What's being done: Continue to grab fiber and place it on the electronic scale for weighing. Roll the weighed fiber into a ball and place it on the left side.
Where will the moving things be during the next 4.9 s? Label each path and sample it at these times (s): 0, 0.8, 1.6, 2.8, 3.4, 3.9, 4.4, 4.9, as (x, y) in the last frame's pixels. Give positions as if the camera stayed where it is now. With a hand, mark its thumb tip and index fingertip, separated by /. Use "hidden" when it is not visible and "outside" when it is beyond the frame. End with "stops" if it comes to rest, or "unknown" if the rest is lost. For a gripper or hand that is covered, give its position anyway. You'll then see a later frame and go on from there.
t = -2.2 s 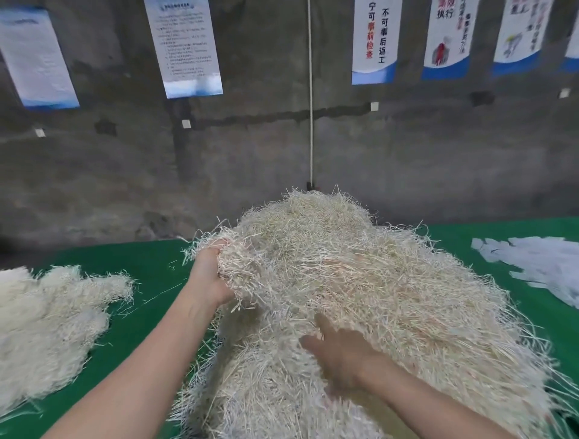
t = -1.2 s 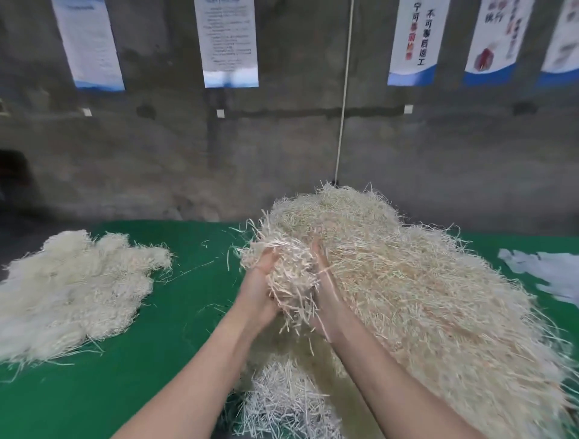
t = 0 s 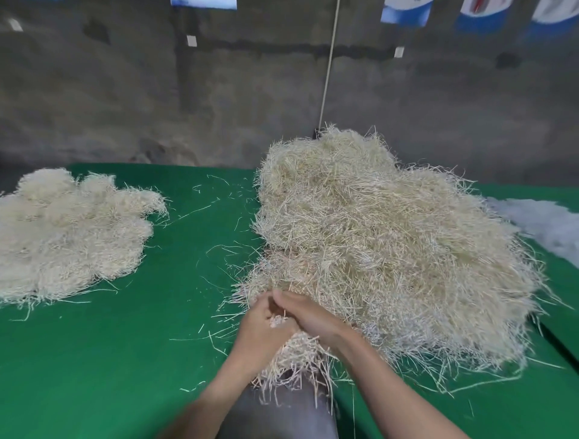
ball of pale fiber: (294, 351) (272, 319) (291, 338) (278, 385) (278, 385) (278, 385) (278, 385) hidden
left hand: (300, 317)/(294, 300) (259, 284)/(284, 295) (274, 322)/(274, 288) (211, 326)/(221, 320) (226, 308)/(232, 303) (255, 299)/(260, 295) (339, 270)/(346, 264) (424, 223)/(417, 204)
right hand: (268, 288)/(250, 303) (280, 309)/(279, 310) (308, 298)/(275, 308) (303, 367)/(294, 331) (317, 319)/(305, 318) (338, 323)/(329, 306) (383, 313)/(376, 291) (408, 214)/(421, 215)

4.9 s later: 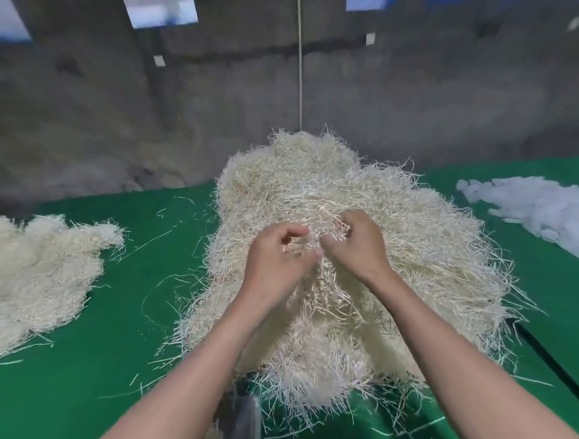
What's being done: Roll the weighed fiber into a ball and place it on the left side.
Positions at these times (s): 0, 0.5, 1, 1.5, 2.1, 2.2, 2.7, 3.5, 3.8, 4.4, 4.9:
small tuft of pale fiber: (321, 237) (296, 221) (282, 215) (246, 211) (271, 237) (266, 229) (283, 228) (247, 210) (253, 209) (277, 237) (239, 202)
left hand: (324, 249)/(313, 226) (290, 201)/(279, 205) (262, 200)/(264, 197) (238, 190)/(234, 192) (252, 223)/(248, 214) (256, 218)/(252, 201) (268, 202)/(266, 208) (225, 206)/(222, 188) (239, 202)/(245, 184) (289, 271)/(278, 251) (254, 195)/(250, 195)
right hand: (322, 233)/(336, 233) (304, 216)/(314, 215) (333, 245)/(320, 235) (290, 251)/(271, 240) (297, 222)/(295, 204) (275, 245)/(271, 229) (286, 196)/(295, 181) (311, 229)/(312, 226) (248, 241)/(266, 205) (284, 210)/(276, 212) (274, 224)/(273, 212)

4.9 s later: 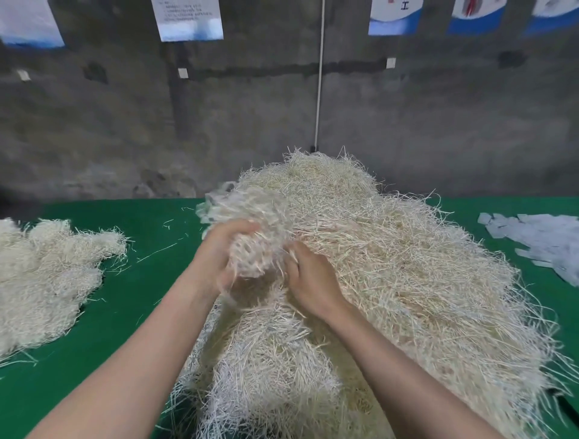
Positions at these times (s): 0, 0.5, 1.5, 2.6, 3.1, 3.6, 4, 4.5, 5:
small tuft of pale fiber: (249, 234) (181, 259) (193, 265) (140, 312) (145, 312) outside outside outside hidden
left hand: (266, 227)/(262, 225) (196, 245)/(192, 240) (167, 284)/(175, 288) (78, 313)/(61, 287) (98, 290)/(157, 301) (84, 437)/(150, 389) outside outside outside
right hand: (286, 258)/(285, 244) (371, 253)/(369, 250) (316, 276)/(322, 283) (126, 289)/(164, 274) (100, 308)/(185, 282) (157, 434)/(168, 396) outside outside outside

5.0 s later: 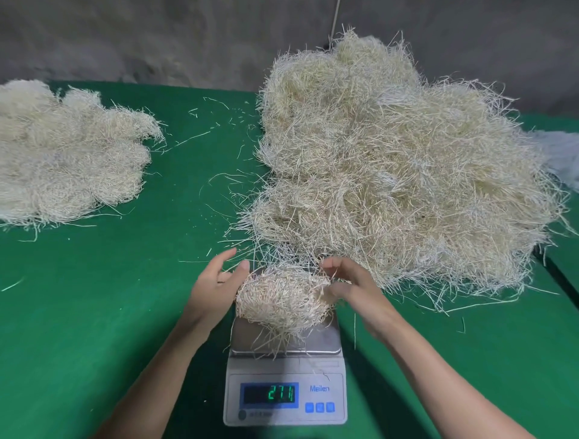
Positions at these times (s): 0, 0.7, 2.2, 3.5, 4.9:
ball of pale fiber: (283, 301) (283, 301) (283, 243) (289, 192) (314, 215)
left hand: (246, 259)/(238, 244) (230, 254)/(224, 240) (268, 202)/(298, 213) (282, 183)/(290, 188) (292, 175)/(301, 197)
right hand: (319, 291)/(316, 264) (334, 247)/(325, 229) (280, 243)/(283, 216) (273, 185)/(288, 143) (332, 168)/(328, 197)

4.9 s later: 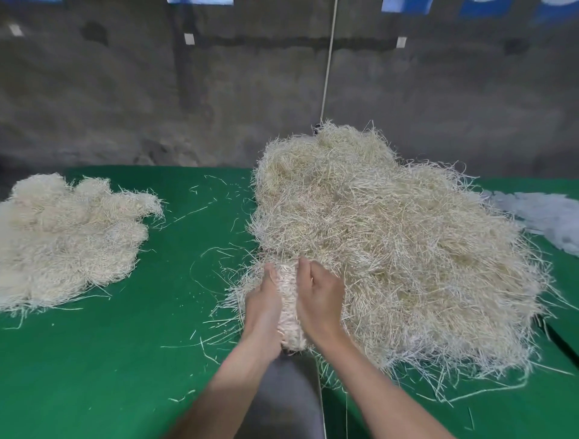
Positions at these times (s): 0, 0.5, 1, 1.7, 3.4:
ball of pale fiber: (288, 303) (290, 304) (297, 304) (282, 310) (255, 289)
left hand: (267, 263)/(279, 281) (277, 236)/(273, 246) (276, 267)/(283, 282) (259, 239)/(270, 258) (255, 281)/(246, 284)
right hand: (301, 257)/(298, 287) (293, 246)/(284, 248) (307, 250)/(302, 272) (287, 262)/(283, 254) (247, 265)/(257, 273)

